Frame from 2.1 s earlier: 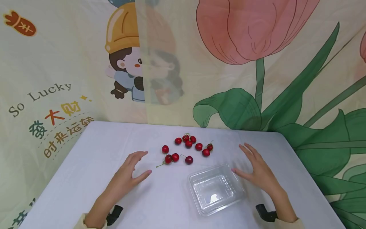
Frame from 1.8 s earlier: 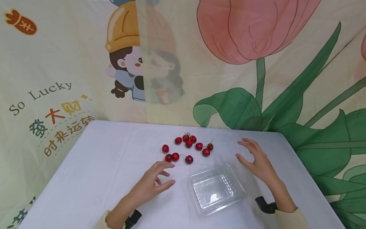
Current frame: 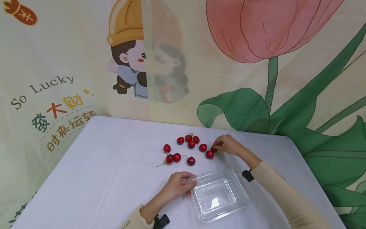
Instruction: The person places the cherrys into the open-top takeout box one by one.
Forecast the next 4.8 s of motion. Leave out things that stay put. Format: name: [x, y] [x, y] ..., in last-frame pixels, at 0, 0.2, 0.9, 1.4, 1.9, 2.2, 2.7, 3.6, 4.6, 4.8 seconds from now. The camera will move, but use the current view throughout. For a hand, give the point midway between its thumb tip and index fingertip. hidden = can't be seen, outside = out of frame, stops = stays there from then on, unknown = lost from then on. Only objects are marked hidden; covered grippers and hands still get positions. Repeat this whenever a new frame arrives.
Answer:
bunch of three red cherries: [209, 150] [210, 150] [218, 144] [220, 146] [217, 162] [216, 173] [212, 189] [205, 192] stops
right hand: [213, 149] [214, 148] [223, 142] [226, 145] [224, 161] [222, 172] [216, 187] [211, 189] [217, 148] [210, 139]

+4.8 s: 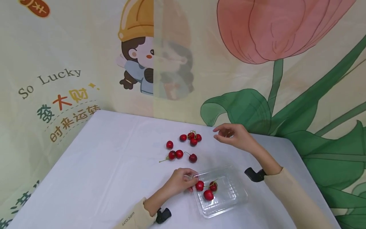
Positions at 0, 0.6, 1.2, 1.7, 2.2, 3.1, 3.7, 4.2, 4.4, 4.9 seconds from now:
bunch of four red cherries: [192, 138] [192, 138] [192, 138] [191, 138] [193, 136] [206, 135] [221, 146] [229, 161] [231, 170] [230, 187]
right hand: [214, 136] [199, 124] [190, 133] [191, 133] [194, 131] [208, 131] [226, 142] [235, 156] [236, 166] [233, 182]

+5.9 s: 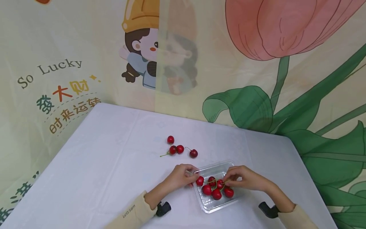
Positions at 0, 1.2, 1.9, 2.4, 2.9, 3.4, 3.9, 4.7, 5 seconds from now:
right hand: [224, 185] [222, 184] [233, 169] [228, 159] [214, 148] [198, 141] [179, 144] [168, 151] [169, 153]

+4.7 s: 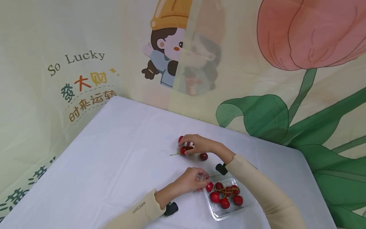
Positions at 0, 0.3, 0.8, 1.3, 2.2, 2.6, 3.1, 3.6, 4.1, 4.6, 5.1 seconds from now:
bunch of three red cherries with a long stem: [185, 148] [185, 148] [187, 150] [188, 149] [191, 151] [197, 148] [207, 145] [220, 144] [230, 150] [238, 161] [243, 173]
right hand: [181, 151] [181, 153] [182, 155] [184, 155] [186, 156] [192, 153] [202, 150] [216, 149] [227, 156] [235, 166] [239, 180]

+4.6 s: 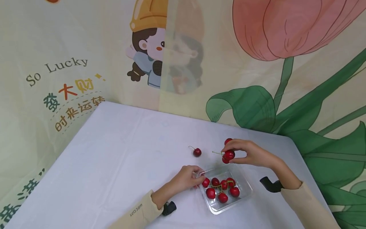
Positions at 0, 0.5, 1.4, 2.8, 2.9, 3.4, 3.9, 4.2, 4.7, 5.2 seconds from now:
bunch of three red cherries with a long stem: [228, 153] [233, 165] [227, 179] [222, 181] stops
right hand: [225, 159] [230, 172] [224, 185] [217, 184] [217, 184] [219, 182] [223, 177] [222, 169] [209, 155] [202, 147]

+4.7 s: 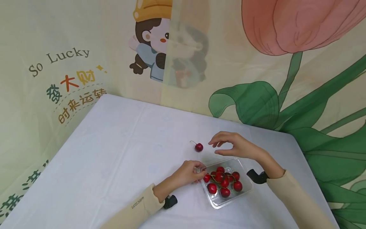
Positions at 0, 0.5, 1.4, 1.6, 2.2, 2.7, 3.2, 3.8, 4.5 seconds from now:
single dark red cherry: [199, 147] [199, 147] [199, 147] [198, 148] [199, 147] [201, 145] [202, 145] [215, 146] [232, 159]
right hand: [212, 151] [205, 142] [196, 146] [196, 149] [197, 151] [198, 149] [200, 149] [212, 151] [230, 164]

